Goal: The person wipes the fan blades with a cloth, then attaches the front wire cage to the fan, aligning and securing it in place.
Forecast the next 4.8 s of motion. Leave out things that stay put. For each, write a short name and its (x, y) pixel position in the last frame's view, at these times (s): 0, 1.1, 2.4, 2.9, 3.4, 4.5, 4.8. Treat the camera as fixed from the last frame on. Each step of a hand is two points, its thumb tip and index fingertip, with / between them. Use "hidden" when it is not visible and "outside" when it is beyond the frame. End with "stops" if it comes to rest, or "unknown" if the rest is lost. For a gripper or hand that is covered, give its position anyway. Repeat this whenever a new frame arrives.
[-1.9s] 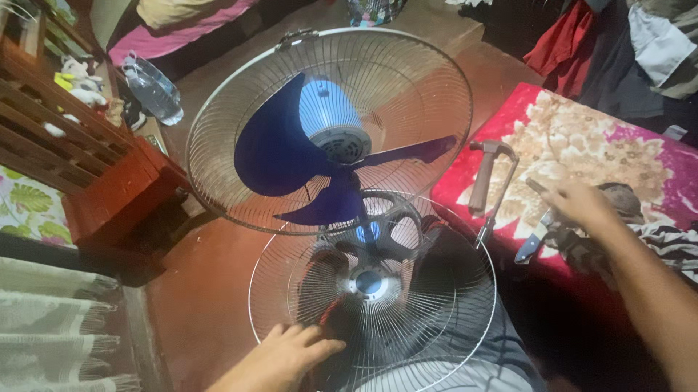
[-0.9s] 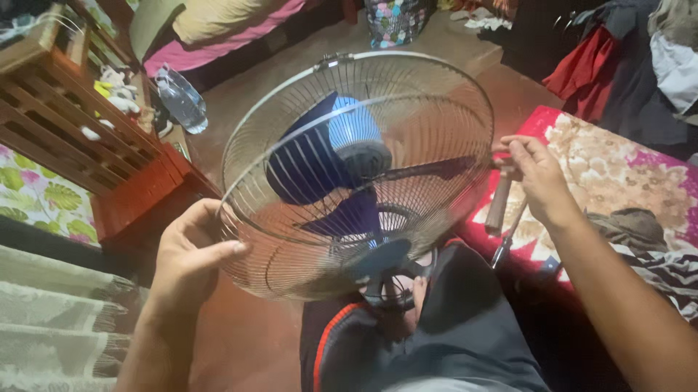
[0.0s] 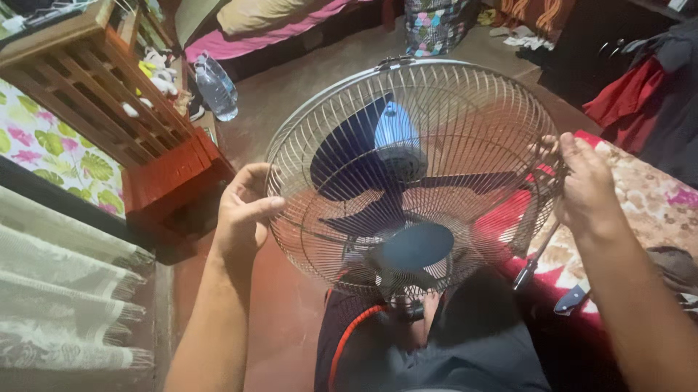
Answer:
front wire fan cage with blue center cap: (412, 196) (413, 191) (405, 203) (405, 202) (401, 200) stops
left hand: (279, 203)/(272, 171) (283, 205)/(269, 175) (262, 191)/(277, 195) (261, 186)/(274, 193) (260, 190)/(270, 199) stops
right hand: (571, 135)/(548, 140) (576, 145)/(563, 144) (458, 82)/(456, 73) (461, 78)/(459, 70) (462, 79)/(462, 69) (458, 90)/(461, 77) (454, 87)/(460, 75)

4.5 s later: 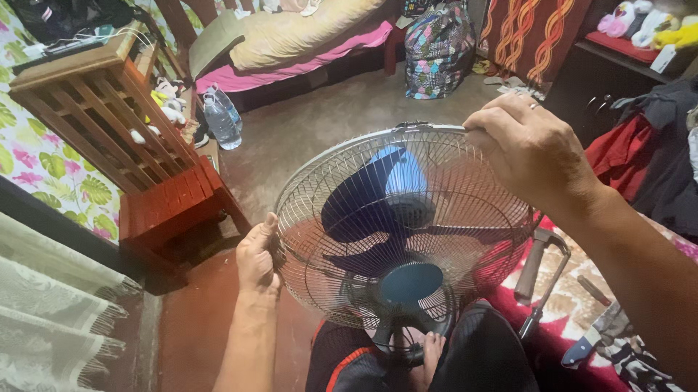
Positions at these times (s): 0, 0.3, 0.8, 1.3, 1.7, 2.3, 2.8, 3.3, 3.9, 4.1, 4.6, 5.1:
front wire fan cage with blue center cap: (408, 235) (408, 237) (406, 240) (407, 242) (405, 236) (396, 219) (399, 221) (411, 223) (419, 231) (417, 226) (412, 215) (405, 216)
left hand: (267, 217)/(276, 226) (268, 217)/(277, 227) (265, 222)/(275, 233) (262, 222)/(271, 233) (252, 219)/(260, 232) (233, 215)/(249, 222) (244, 211)/(254, 223) (260, 211)/(269, 226) (265, 217)/(263, 225) (264, 216)/(264, 223) (262, 217)/(267, 215) (261, 208)/(266, 211)
right hand: (472, 138)/(475, 127) (467, 135)/(475, 125) (476, 131)/(482, 124) (473, 136)/(481, 120) (535, 127)/(531, 127) (537, 219)/(527, 206) (529, 222)/(524, 212) (531, 238)/(514, 240) (536, 244)/(514, 245) (533, 242)/(511, 242) (525, 238)/(507, 233) (528, 243)/(514, 242)

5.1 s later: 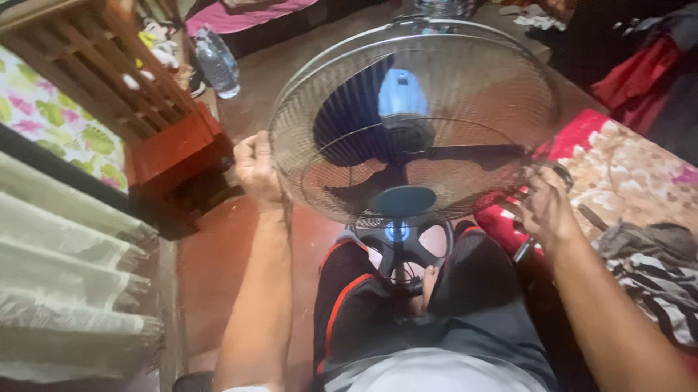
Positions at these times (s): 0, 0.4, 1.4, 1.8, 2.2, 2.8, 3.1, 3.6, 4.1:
front wire fan cage with blue center cap: (410, 142) (411, 147) (424, 171) (432, 154) (421, 150) (409, 143) (408, 142) (407, 138) (411, 170)
left hand: (260, 136)/(266, 140) (248, 137)/(265, 152) (371, 82)/(341, 114) (435, 43)/(430, 49) (426, 40)/(404, 52) (396, 41)/(384, 47) (398, 39)/(390, 38) (383, 38)/(364, 41) (373, 66)/(342, 90)
right hand: (540, 167)/(525, 168) (547, 166)/(523, 167) (426, 237)/(428, 218) (415, 239)/(423, 220) (428, 237)/(438, 216) (430, 240)/(439, 222) (430, 240)/(439, 223) (430, 239)/(438, 225) (439, 230)/(444, 221)

